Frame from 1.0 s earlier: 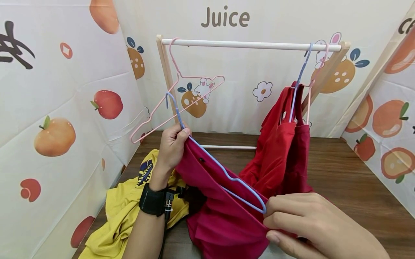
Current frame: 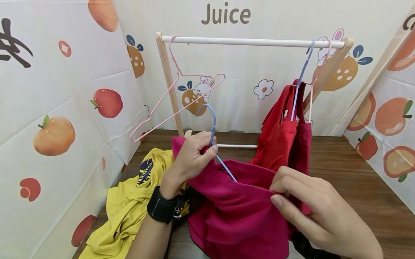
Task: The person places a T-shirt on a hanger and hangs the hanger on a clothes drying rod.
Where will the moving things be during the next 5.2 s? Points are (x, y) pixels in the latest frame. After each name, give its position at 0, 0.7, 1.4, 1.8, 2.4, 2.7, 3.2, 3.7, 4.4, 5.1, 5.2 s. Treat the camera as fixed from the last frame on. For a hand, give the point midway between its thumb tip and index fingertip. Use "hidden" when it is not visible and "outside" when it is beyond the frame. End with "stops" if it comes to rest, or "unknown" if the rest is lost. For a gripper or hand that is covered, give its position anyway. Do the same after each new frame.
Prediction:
magenta T-shirt: (239, 209) (240, 212) (235, 211) (236, 212) (239, 208) (239, 209) (238, 210) (238, 210) (243, 205) (247, 205) (247, 205)
blue hanger: (215, 153) (221, 153) (220, 151) (221, 151) (230, 147) (232, 148) (232, 147) (231, 148) (216, 141) (210, 135) (210, 135)
left hand: (215, 151) (222, 158) (223, 151) (224, 151) (213, 146) (210, 147) (207, 150) (201, 146) (193, 136) (188, 131) (187, 131)
right hand: (277, 206) (264, 193) (245, 193) (248, 189) (261, 190) (264, 193) (266, 194) (268, 197) (269, 181) (296, 200) (298, 203)

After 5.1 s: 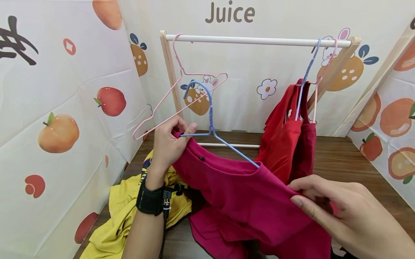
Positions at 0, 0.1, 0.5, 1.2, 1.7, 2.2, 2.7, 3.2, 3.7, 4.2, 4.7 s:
magenta T-shirt: (250, 205) (250, 205) (250, 205) (238, 215) (237, 216) (242, 205) (253, 183) (261, 172) (264, 165) (261, 154) (264, 161)
blue hanger: (213, 134) (213, 134) (212, 133) (210, 143) (210, 144) (225, 130) (257, 97) (290, 87) (294, 83) (295, 77) (292, 84)
left hand: (191, 130) (190, 130) (190, 129) (195, 132) (197, 134) (202, 130) (202, 131) (203, 131) (205, 132) (208, 134) (209, 138)
right hand: (300, 200) (302, 204) (315, 221) (291, 236) (276, 221) (278, 203) (284, 171) (295, 154) (299, 143) (295, 129) (295, 130)

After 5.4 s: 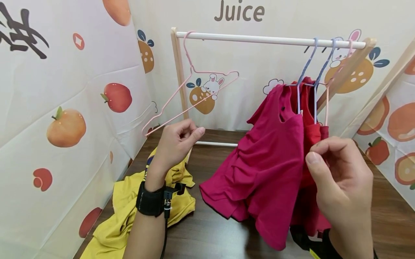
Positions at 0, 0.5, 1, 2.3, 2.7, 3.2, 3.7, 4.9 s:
pink hanger: (192, 85) (192, 85) (192, 85) (192, 85) (188, 84) (206, 89) (229, 92) (259, 100)
yellow printed T-shirt: (130, 201) (130, 201) (130, 201) (130, 201) (130, 201) (130, 201) (130, 201) (163, 195)
left hand: (198, 135) (137, 128) (112, 129) (100, 131) (100, 132) (107, 131) (141, 124) (160, 151)
right hand: (314, 155) (241, 188) (196, 180) (162, 117) (151, 110) (181, 121) (202, 136) (255, 167)

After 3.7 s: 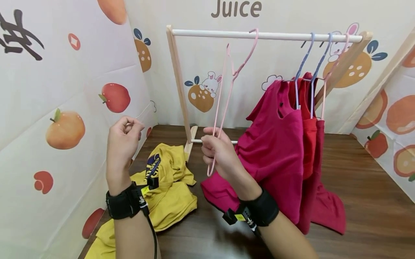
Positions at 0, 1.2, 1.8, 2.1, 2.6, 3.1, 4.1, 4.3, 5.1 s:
pink hanger: (228, 90) (258, 97) (259, 97) (262, 99) (260, 99) (263, 98) (266, 96) (267, 96) (252, 108)
yellow printed T-shirt: (162, 196) (165, 194) (166, 192) (166, 190) (167, 188) (170, 187) stops
left hand: (140, 124) (160, 150) (160, 141) (155, 132) (157, 128) (160, 123) (166, 135) (165, 134) (154, 125)
right hand: (202, 135) (256, 164) (256, 165) (258, 167) (260, 167) (261, 167) (265, 166) (265, 167) (266, 170)

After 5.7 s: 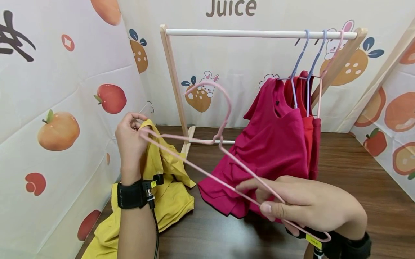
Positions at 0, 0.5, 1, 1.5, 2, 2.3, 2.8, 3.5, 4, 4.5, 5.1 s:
pink hanger: (215, 151) (207, 153) (193, 142) (195, 133) (196, 129) (195, 127) (195, 126) (195, 122) (191, 128) (186, 129) (184, 120)
yellow printed T-shirt: (165, 187) (165, 188) (165, 187) (166, 187) (166, 186) (166, 175) (165, 174) (168, 177) stops
left hand: (144, 121) (141, 119) (146, 119) (139, 119) (148, 115) (159, 114) (168, 117) (181, 122) (180, 126) (172, 129) (170, 125)
right hand: (253, 199) (255, 210) (230, 201) (227, 189) (222, 186) (217, 182) (216, 180) (213, 174) (213, 181) (219, 182) (226, 167)

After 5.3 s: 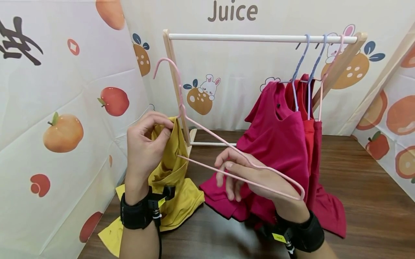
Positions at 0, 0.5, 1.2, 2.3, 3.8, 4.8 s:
pink hanger: (185, 121) (190, 123) (190, 122) (156, 108) (154, 113) (182, 127)
yellow printed T-shirt: (169, 180) (168, 181) (178, 180) (189, 181) (206, 180) (209, 184)
left hand: (171, 126) (176, 127) (175, 126) (143, 115) (146, 112) (174, 125)
right hand: (220, 172) (185, 186) (201, 181) (230, 162) (274, 157) (253, 158)

